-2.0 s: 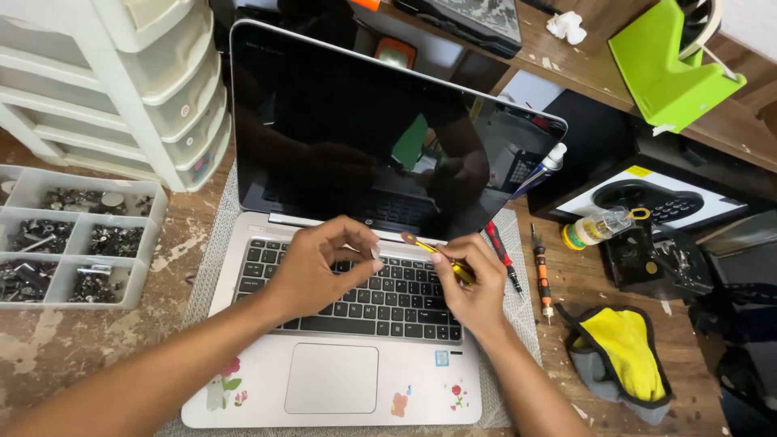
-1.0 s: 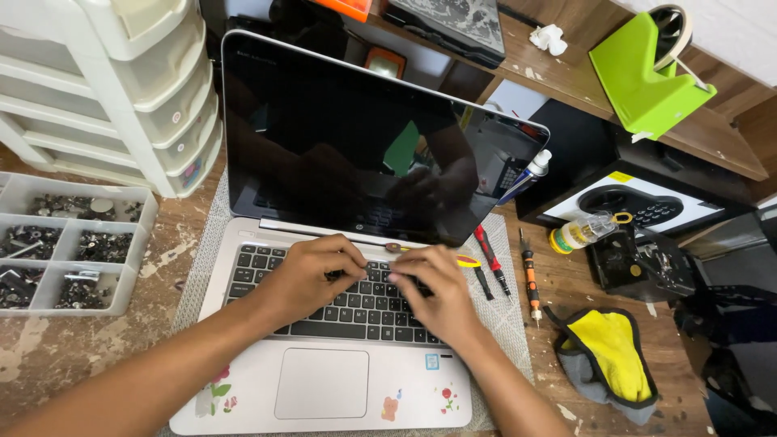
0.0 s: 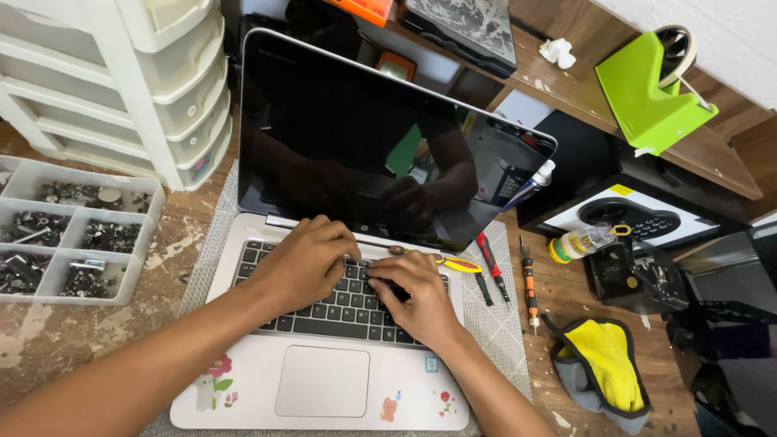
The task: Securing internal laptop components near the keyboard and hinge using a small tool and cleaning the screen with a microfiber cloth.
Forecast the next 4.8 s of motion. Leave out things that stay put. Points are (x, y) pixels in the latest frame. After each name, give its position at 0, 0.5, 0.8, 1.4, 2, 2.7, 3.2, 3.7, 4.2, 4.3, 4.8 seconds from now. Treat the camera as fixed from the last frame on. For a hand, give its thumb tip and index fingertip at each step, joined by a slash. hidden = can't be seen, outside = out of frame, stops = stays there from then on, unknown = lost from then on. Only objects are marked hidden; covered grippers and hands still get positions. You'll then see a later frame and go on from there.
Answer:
yellow toothbrush: (436, 259) (436, 259) (436, 259) (436, 259) (436, 259) (435, 260) (414, 274) (405, 284) (401, 277) (392, 283) (421, 265)
left hand: (336, 263)/(352, 262) (334, 263)/(354, 260) (334, 261)/(354, 260) (333, 262)/(352, 261) (334, 262)/(352, 261) (337, 268)/(353, 278) (335, 275)/(354, 284) (337, 259)/(363, 251) (337, 253)/(364, 247) (337, 252)/(363, 248) (359, 270)/(371, 255)
right hand: (372, 280)/(366, 276) (371, 287)/(365, 284) (373, 287)/(365, 285) (378, 287)/(366, 285) (386, 292)/(367, 286) (424, 260)/(420, 261) (405, 274)/(400, 276) (394, 286)/(391, 293) (394, 277)/(387, 285) (387, 282)/(380, 290) (408, 267)/(404, 270)

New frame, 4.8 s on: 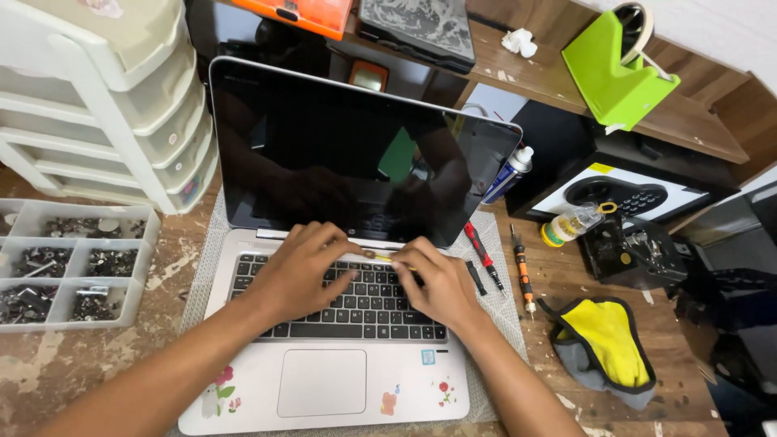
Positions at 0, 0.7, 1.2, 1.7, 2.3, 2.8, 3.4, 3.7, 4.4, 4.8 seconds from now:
yellow toothbrush: (407, 261) (428, 259) (428, 261) (429, 265) (414, 275) (403, 275) (407, 269) (411, 271) (405, 278) (408, 277)
small black keycap: (368, 277) (368, 277) (368, 277) (376, 277) (360, 253) (360, 252) (368, 260) (374, 259) (377, 261) (380, 262)
left hand: (349, 272)/(359, 256) (370, 283)/(371, 273) (371, 283)/(371, 274) (369, 284)/(365, 279) (363, 251)/(376, 247) (354, 249)/(367, 239) (364, 252)/(371, 241) (375, 264)/(378, 241) (380, 270)/(380, 247) (381, 270)/(383, 245)
right hand: (396, 265)/(392, 267) (414, 256)/(410, 256) (415, 259)/(409, 257) (417, 262)/(412, 261) (405, 274)/(406, 276) (395, 278)/(400, 285) (398, 264)/(399, 268) (398, 262)/(399, 267) (395, 271)/(396, 277) (398, 267)/(399, 274)

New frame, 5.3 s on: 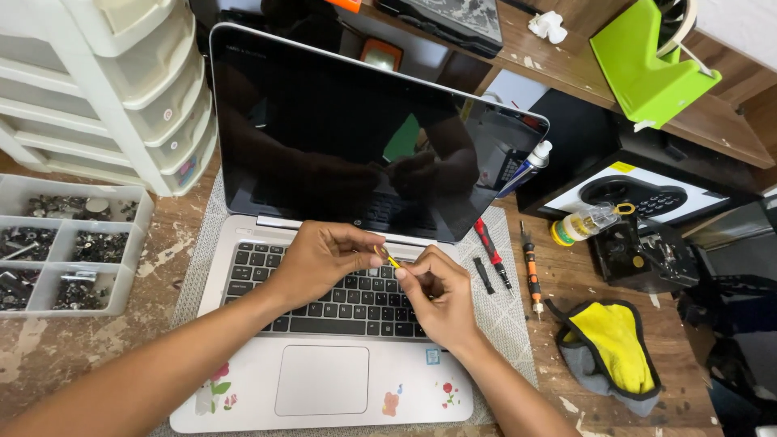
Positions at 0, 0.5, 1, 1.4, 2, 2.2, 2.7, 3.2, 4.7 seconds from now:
yellow toothbrush: (410, 277) (413, 272) (415, 273) (405, 282) (418, 258) (434, 252) stops
small black keycap: (379, 254) (377, 247) (381, 253) (366, 230) (364, 229) (371, 239) (371, 264) (371, 274) hidden
left hand: (386, 265)/(386, 239) (382, 257)/(382, 233) (387, 263)/(389, 239) (367, 235)/(369, 220) (367, 232)/(372, 219) (372, 247)/(375, 232) (364, 267)/(367, 271) (363, 274)/(368, 276) (354, 256)/(362, 253)
right hand: (398, 269)/(400, 277) (402, 264)/(404, 271) (402, 264)/(401, 267) (398, 285)/(403, 287) (404, 260)/(409, 269) (423, 248)/(427, 251) (389, 276)/(385, 270) (377, 278)/(372, 274) (390, 286)/(372, 283)

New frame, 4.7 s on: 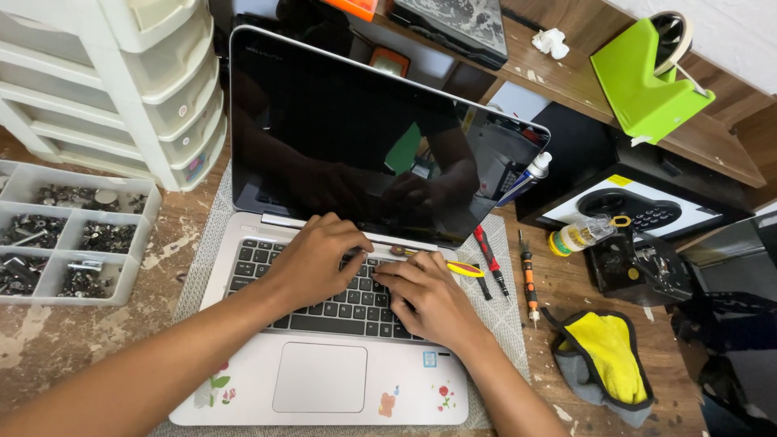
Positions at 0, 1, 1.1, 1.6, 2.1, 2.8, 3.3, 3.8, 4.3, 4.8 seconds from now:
yellow toothbrush: (437, 261) (437, 261) (437, 261) (437, 261) (436, 260) (415, 279) (401, 279) (417, 278) (448, 261) (443, 266)
left hand: (358, 257)/(366, 255) (363, 267)/(368, 261) (364, 267)/(368, 261) (363, 269)/(368, 262) (359, 259)/(367, 257) (359, 255)/(367, 254) (359, 253)/(368, 251) (359, 255)/(369, 253) (374, 283)/(385, 262) (388, 282)/(393, 264)
right hand: (393, 288)/(376, 285) (396, 289)/(373, 283) (398, 290)/(374, 283) (401, 294)/(375, 282) (426, 261)/(422, 259) (404, 282)/(407, 291) (391, 280)/(393, 293) (407, 276)/(411, 285) (440, 263)/(444, 266) (435, 268)/(439, 270)

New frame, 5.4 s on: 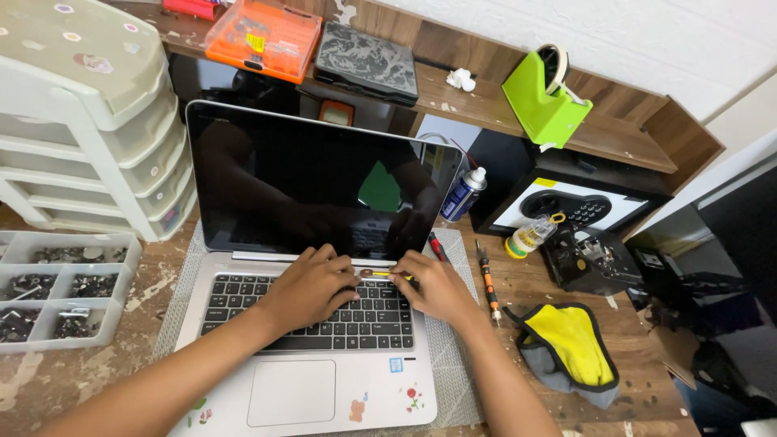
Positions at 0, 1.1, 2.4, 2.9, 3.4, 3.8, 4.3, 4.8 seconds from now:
yellow toothbrush: (402, 277) (398, 280) (391, 274) (378, 277) stops
small black keycap: (363, 291) hidden (342, 268) (351, 270) stops
left hand: (353, 297)/(353, 290) (347, 293)/(358, 286) (332, 263)/(344, 254) (346, 277)/(354, 258) stops
right hand: (393, 281)/(395, 280) (390, 284)/(393, 281) (384, 271)/(390, 277) (371, 273)/(379, 283) (370, 275)/(378, 290) (368, 275)/(375, 291) (368, 282)/(374, 295) (369, 274)/(375, 287)

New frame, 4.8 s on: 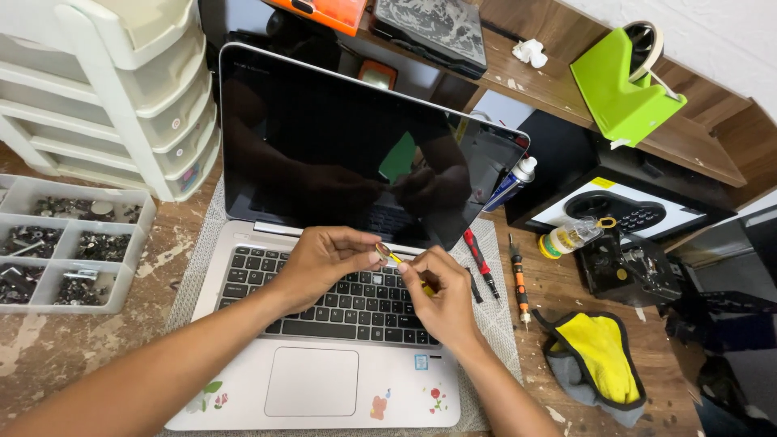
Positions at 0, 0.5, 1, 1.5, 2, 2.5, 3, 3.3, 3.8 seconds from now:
yellow toothbrush: (414, 274) (420, 274) (407, 291) (417, 290) (412, 281) (413, 276) (411, 290) (411, 296) (429, 263)
small black keycap: (379, 252) (364, 234) (363, 234) (365, 234) (366, 237) (364, 235) (365, 237) (365, 237) (370, 250)
left hand: (380, 261)/(383, 239) (367, 240)/(367, 223) (367, 241)/(367, 224) (366, 241)/(367, 225) (367, 244)/(370, 227) (364, 240)/(366, 225) (365, 243)/(366, 229) (364, 242)/(364, 227) (371, 263)/(368, 226)
right hand: (402, 264)/(407, 280) (407, 266)/(417, 279) (396, 289)/(408, 297) (407, 291)/(417, 295) (398, 284)/(411, 288) (398, 273)/(411, 280) (401, 291)/(411, 294) (399, 295)/(408, 302) (415, 260)/(423, 266)

